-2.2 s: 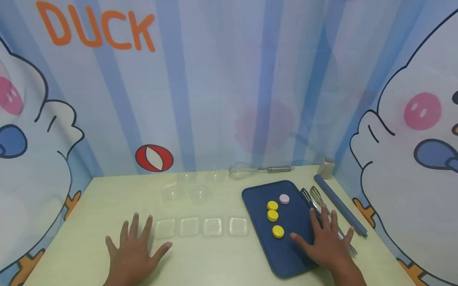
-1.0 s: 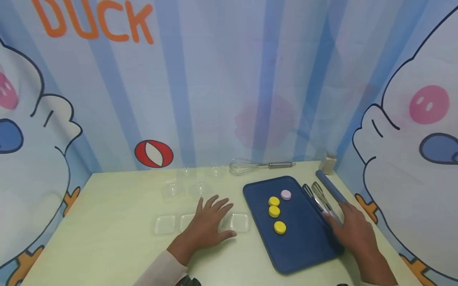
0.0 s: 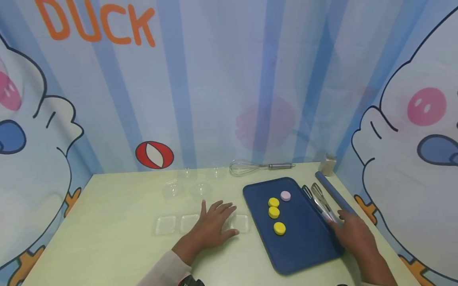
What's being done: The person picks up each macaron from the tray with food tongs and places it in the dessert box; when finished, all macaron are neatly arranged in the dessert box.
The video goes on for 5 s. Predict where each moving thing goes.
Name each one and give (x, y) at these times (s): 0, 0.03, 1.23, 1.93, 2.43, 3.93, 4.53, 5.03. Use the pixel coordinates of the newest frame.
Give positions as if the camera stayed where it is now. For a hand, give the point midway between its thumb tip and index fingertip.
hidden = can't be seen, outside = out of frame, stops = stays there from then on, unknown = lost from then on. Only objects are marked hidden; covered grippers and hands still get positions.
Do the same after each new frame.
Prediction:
metal food tongs with blue grips: (326, 209) (326, 209) (328, 209) (326, 203) (310, 208) (296, 208) stops
right hand: (325, 211) (325, 212) (327, 209) (322, 206) (306, 206) (294, 207) stops

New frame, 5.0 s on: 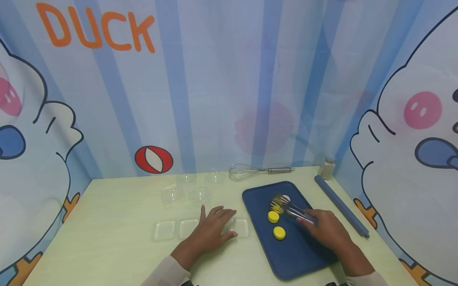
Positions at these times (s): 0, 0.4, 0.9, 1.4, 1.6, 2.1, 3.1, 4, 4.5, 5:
metal food tongs with blue grips: (296, 212) (296, 213) (296, 212) (296, 212) (295, 210) (285, 212) (266, 222) (260, 226) stops
yellow macaron: (275, 206) (276, 206) (276, 206) (276, 206) (275, 203) (263, 203) (245, 217) (240, 222) stops
right hand: (294, 211) (294, 211) (294, 211) (294, 211) (293, 208) (285, 210) (270, 220) (263, 225) stops

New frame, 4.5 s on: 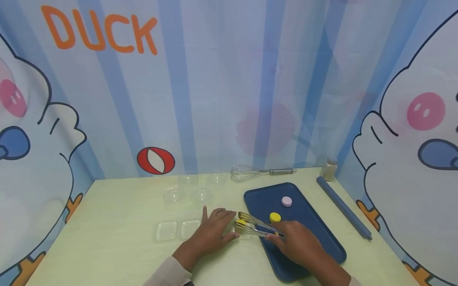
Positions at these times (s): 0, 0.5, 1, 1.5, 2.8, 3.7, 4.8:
metal food tongs with blue grips: (260, 227) (260, 227) (261, 227) (277, 220) (296, 222) stops
left hand: (237, 217) (237, 217) (236, 217) (236, 217) (235, 215) (221, 215) (212, 218)
right hand: (265, 228) (263, 226) (265, 225) (278, 220) (296, 220) stops

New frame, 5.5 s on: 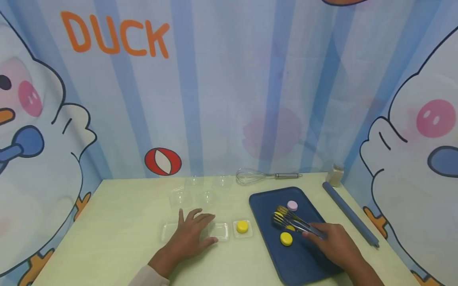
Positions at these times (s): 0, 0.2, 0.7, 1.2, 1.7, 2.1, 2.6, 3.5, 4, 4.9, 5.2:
metal food tongs with blue grips: (300, 224) (296, 221) (276, 219) (255, 221) (244, 224) (240, 226) (239, 227) (240, 228) (242, 227) (278, 224) (289, 223)
yellow macaron: (279, 218) (274, 214) (255, 214) (234, 219) (223, 223) (220, 226) stops
right hand: (298, 222) (295, 220) (278, 217) (258, 218) (248, 221) (245, 224) (242, 224) (242, 224) (246, 223) (280, 222) (290, 221)

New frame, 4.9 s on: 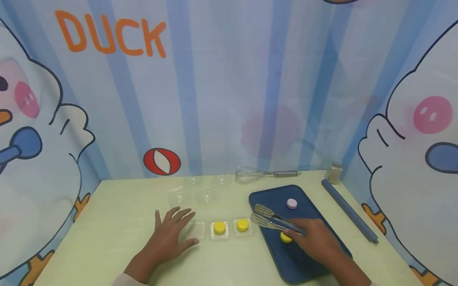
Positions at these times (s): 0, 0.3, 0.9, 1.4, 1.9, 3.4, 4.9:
metal food tongs with blue grips: (278, 222) (289, 220) (306, 232) (308, 235) (307, 234) (284, 217) (218, 219)
yellow macaron: (286, 238) (286, 238) (286, 238) (286, 235) (286, 235) (264, 215) (200, 218)
right hand: (279, 220) (290, 219) (304, 229) (306, 232) (306, 233) (286, 215) (223, 217)

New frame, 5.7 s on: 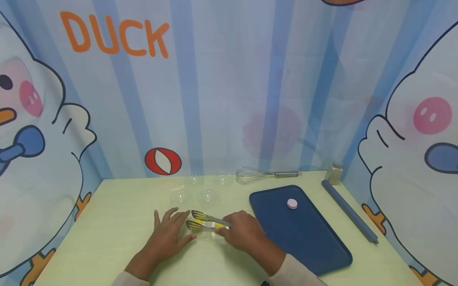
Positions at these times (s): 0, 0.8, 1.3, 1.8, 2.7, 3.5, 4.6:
metal food tongs with blue grips: (214, 224) (213, 225) (214, 224) (228, 218) (268, 207) (298, 206) (310, 210)
left hand: (196, 217) (196, 217) (196, 217) (194, 216) (174, 219) stops
right hand: (219, 221) (219, 222) (221, 222) (232, 216) (269, 207) (297, 208) (305, 211)

